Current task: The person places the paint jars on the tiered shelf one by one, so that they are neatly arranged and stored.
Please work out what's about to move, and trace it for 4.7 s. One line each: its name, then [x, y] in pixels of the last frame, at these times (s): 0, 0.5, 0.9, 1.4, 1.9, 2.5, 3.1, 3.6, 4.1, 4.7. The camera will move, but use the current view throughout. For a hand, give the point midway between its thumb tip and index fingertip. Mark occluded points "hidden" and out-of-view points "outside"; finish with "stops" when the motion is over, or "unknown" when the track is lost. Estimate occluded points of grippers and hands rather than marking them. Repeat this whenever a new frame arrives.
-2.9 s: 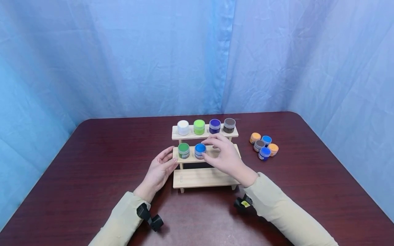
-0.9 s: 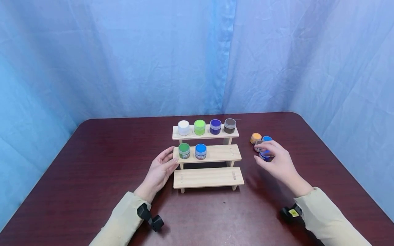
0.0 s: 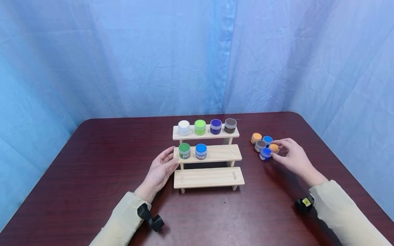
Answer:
orange paint jar: [274, 149] [274, 149] [274, 149] [274, 149] [274, 149] [274, 149] [280, 148] [283, 144] [277, 144] [266, 144]
right hand: [274, 149] [274, 148] [274, 148] [273, 148] [273, 149] [273, 149] [279, 146] [283, 143] [276, 143] [265, 143]

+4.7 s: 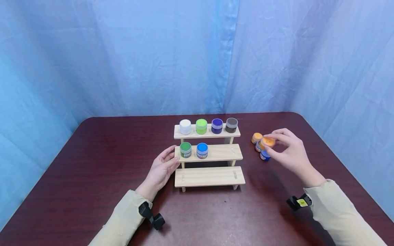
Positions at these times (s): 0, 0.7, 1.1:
orange paint jar: [267, 143] [252, 141] [243, 141]
right hand: [266, 143] [252, 140] [242, 141]

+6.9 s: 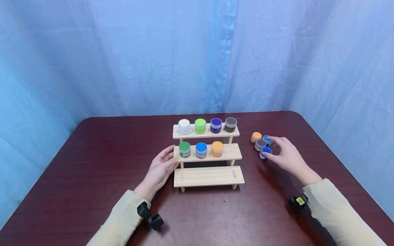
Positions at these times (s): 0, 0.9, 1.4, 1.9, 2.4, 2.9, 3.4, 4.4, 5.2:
royal blue paint jar: [265, 153] [266, 153] [265, 153] [265, 153] [267, 151] [267, 149] [264, 148] [255, 144] [240, 141]
right hand: [268, 145] [265, 151] [264, 151] [265, 151] [266, 150] [266, 147] [263, 147] [255, 141] [240, 140]

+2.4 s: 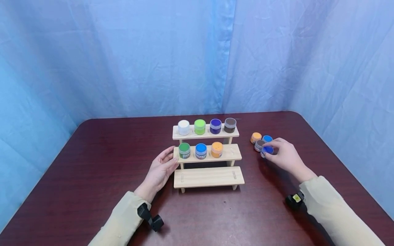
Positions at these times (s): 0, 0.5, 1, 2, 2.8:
royal blue paint jar: [267, 152] [267, 149] [264, 148] [254, 144] [240, 142]
right hand: [266, 150] [266, 148] [263, 147] [254, 142] [240, 141]

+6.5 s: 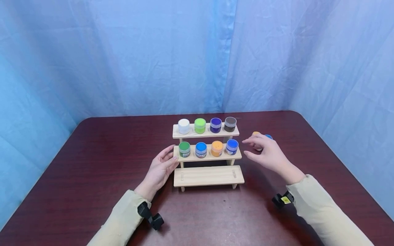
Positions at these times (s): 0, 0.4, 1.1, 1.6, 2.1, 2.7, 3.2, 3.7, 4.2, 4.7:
dark brown paint jar: hidden [259, 146] [259, 146] [260, 144] [260, 145] [261, 145] [261, 144] [259, 147] [258, 149] [256, 154]
right hand: [247, 148] [253, 149] [260, 147] [264, 143] [262, 142] [261, 142] [259, 143] [258, 145] [257, 150] [255, 152]

